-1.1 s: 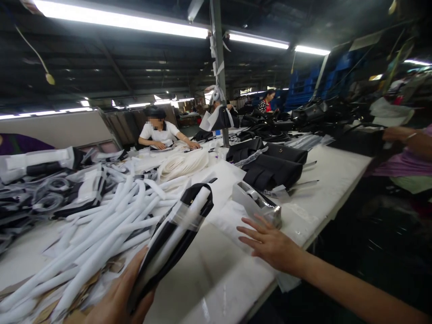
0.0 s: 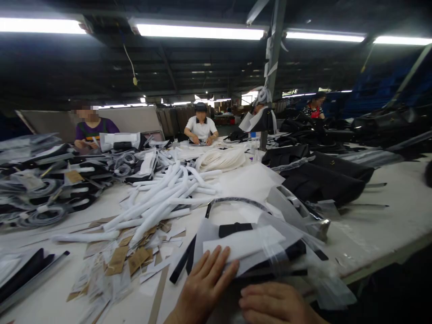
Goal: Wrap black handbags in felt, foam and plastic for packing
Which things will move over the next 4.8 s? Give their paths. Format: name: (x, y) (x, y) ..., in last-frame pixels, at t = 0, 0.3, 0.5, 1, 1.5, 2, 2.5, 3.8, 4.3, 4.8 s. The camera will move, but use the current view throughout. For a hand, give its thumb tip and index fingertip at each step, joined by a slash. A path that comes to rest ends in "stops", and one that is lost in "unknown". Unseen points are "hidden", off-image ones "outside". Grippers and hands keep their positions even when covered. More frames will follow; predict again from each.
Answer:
black handbag with white foam and wrapping: (246, 249) (248, 257) (247, 257) (247, 257) (246, 258) (248, 255) (251, 256) (255, 241) (253, 242) (250, 245)
translucent plastic strip: hidden hidden hidden (229, 214) (223, 216) (219, 273) (232, 288) (234, 268) (234, 229) hidden
left hand: (224, 276)/(239, 264) (234, 284)/(248, 276) (238, 287)/(250, 278) (244, 289)/(252, 280) (239, 289)/(253, 277) (235, 294)/(244, 274) (237, 288)/(245, 273) (235, 261)/(245, 250) (239, 267)/(247, 256) (240, 265)/(247, 256)
right hand: outside/(245, 322) (237, 218)/(236, 219) (224, 214)/(228, 211) (223, 207)/(223, 207) (220, 222)/(217, 203) (234, 296)/(223, 263) outside outside/(223, 320) (275, 310)/(256, 297) (249, 220)/(225, 217)

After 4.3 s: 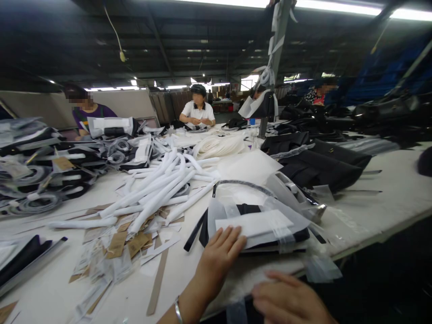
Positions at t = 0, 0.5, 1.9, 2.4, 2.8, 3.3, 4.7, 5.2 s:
translucent plastic strip: (233, 214) hidden (232, 238) (227, 246) (229, 239) (228, 223) (234, 306) (230, 239)
left hand: (237, 249)/(245, 239) (239, 248)/(245, 239) (230, 251)/(235, 243) (231, 259)/(235, 243) (226, 251)/(234, 242) (222, 245)/(232, 236) (226, 248)/(237, 239) (227, 251)/(235, 244)
right hand: (271, 286)/(254, 276) (248, 206)/(224, 203) (245, 268)/(232, 267) (242, 280)/(229, 275) (240, 250)/(234, 236) (240, 241)/(231, 235) (241, 320)/(228, 309) (244, 240)/(227, 238)

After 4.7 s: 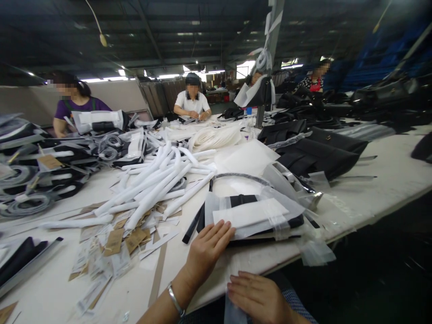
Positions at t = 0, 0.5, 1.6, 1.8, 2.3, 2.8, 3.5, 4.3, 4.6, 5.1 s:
translucent plastic strip: (233, 293) (228, 230) (223, 218) (225, 216) (226, 216) (226, 217) (226, 217) (222, 222) (222, 215) (222, 216)
piece of clear tape: hidden hidden hidden hidden hidden (328, 202) (335, 219) (225, 217) (225, 210) hidden
right hand: (239, 305)/(227, 296) (241, 231)/(224, 230) (229, 206)/(228, 202) (253, 187)/(252, 188) (299, 175)/(295, 185) (348, 190)/(333, 195) (348, 212)/(334, 209) (225, 217)/(228, 209) (224, 212)/(228, 200) (219, 206)/(218, 198)

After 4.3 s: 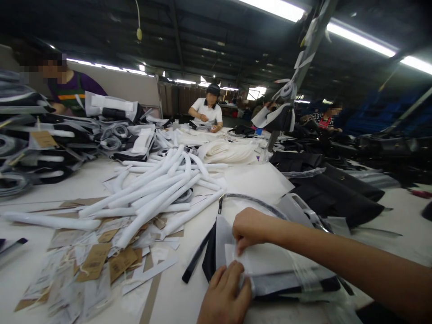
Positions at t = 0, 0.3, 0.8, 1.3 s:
translucent plastic strip: (238, 261) (235, 250) stops
piece of clear tape: (238, 253) (236, 241) hidden hidden
right hand: (238, 253)/(242, 243) (236, 244)/(242, 229) (232, 237)/(228, 223) (228, 233)/(229, 230)

